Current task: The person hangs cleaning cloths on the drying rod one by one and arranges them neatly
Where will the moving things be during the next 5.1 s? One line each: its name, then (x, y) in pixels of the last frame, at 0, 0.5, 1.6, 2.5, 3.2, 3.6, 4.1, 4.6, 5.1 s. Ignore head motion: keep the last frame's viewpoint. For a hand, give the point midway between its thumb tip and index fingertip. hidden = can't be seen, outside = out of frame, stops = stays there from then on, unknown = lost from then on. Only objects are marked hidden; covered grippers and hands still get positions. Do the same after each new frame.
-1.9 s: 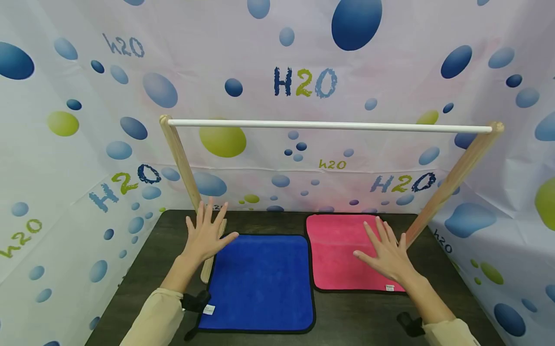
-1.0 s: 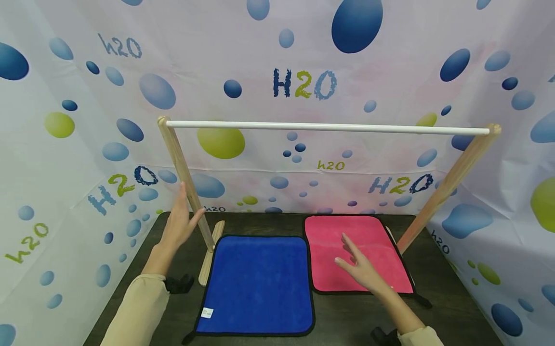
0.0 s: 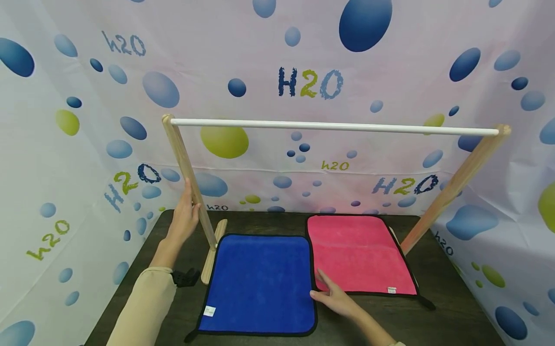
blue cleaning cloth: (259, 284) (259, 284) (256, 283) (254, 283) (263, 268) (274, 244) (277, 228) (279, 210) (275, 177)
right hand: (314, 280) (309, 279) (302, 279) (288, 260) (278, 235) (282, 217) (290, 198) (300, 178) (299, 139)

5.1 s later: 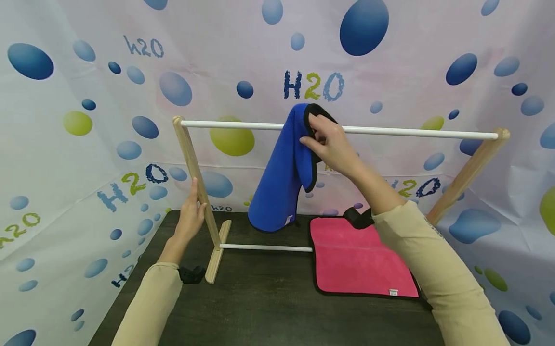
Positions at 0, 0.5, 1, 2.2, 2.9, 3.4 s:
blue cleaning cloth: (284, 171) (284, 153) (286, 153) (288, 154) (289, 151) (287, 146)
left hand: (198, 190) (198, 187) (198, 187) (240, 218) (250, 192) (238, 159)
right hand: (304, 137) (308, 108) (315, 106) (314, 107) (316, 107) (323, 98)

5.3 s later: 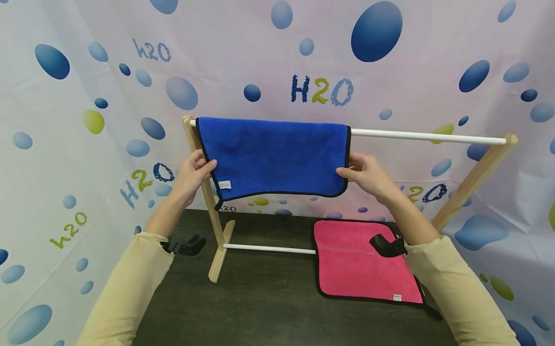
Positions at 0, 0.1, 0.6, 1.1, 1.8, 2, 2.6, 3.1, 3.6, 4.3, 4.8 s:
blue cleaning cloth: (276, 157) (275, 158) (269, 151) stops
left hand: (215, 155) (215, 160) (195, 129) (193, 126) (197, 135) (197, 142) (200, 170) (199, 189) (204, 202) (211, 205) (211, 204)
right hand: (336, 164) (336, 165) (340, 141) (338, 149) (335, 142) (335, 143) (334, 167) (337, 190) (341, 207) (349, 224) (363, 241)

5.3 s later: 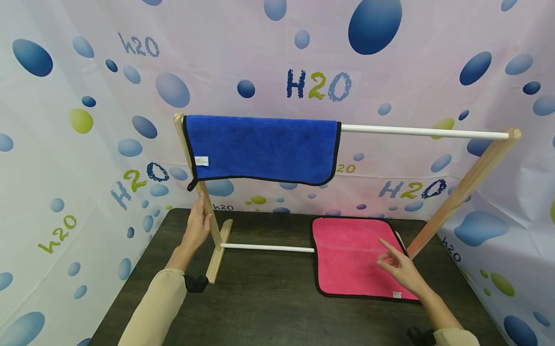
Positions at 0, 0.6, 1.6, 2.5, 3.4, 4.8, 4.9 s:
pink cleaning cloth: (362, 257) (362, 257) (362, 257) hidden (366, 262) (418, 188) (422, 180)
right hand: (379, 251) (394, 264) (411, 263) unknown

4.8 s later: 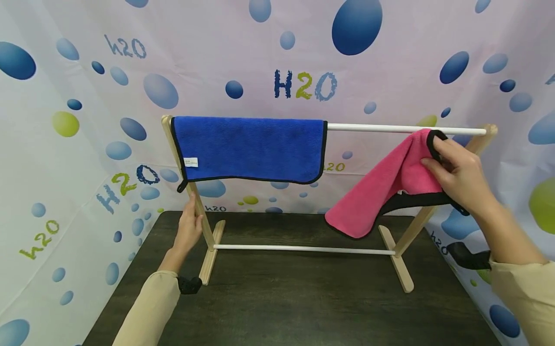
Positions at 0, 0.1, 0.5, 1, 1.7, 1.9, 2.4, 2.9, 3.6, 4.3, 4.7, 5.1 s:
pink cleaning cloth: (392, 180) (397, 173) (406, 151) (407, 147) (403, 154) (403, 154) (402, 155) (403, 154) (403, 154) (406, 153) (429, 139) (442, 131)
left hand: (196, 204) (196, 204) (195, 205) (195, 205) (196, 206) (196, 209) (229, 221) (302, 222) (336, 208) (350, 177) (359, 155) (352, 118)
right hand: (422, 155) (429, 147) (440, 120) (440, 97) (438, 104) (438, 104) (437, 106) (438, 106) (438, 105) (440, 105) (493, 87) (535, 78)

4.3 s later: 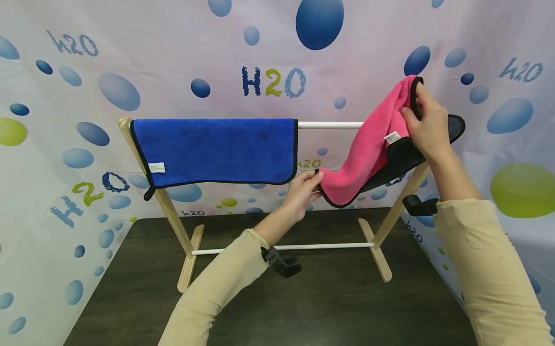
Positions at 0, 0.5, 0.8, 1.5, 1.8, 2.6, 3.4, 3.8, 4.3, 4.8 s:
pink cleaning cloth: (377, 147) (396, 133) (408, 125) (388, 113) (381, 146) (373, 154) stops
left hand: (324, 174) (330, 152) (319, 115) (312, 84) (308, 116) (300, 130) (301, 123) (299, 126) (299, 130) unknown
right hand: (405, 99) (451, 82) (488, 73) (455, 92) (449, 124) (449, 133) (446, 140) stops

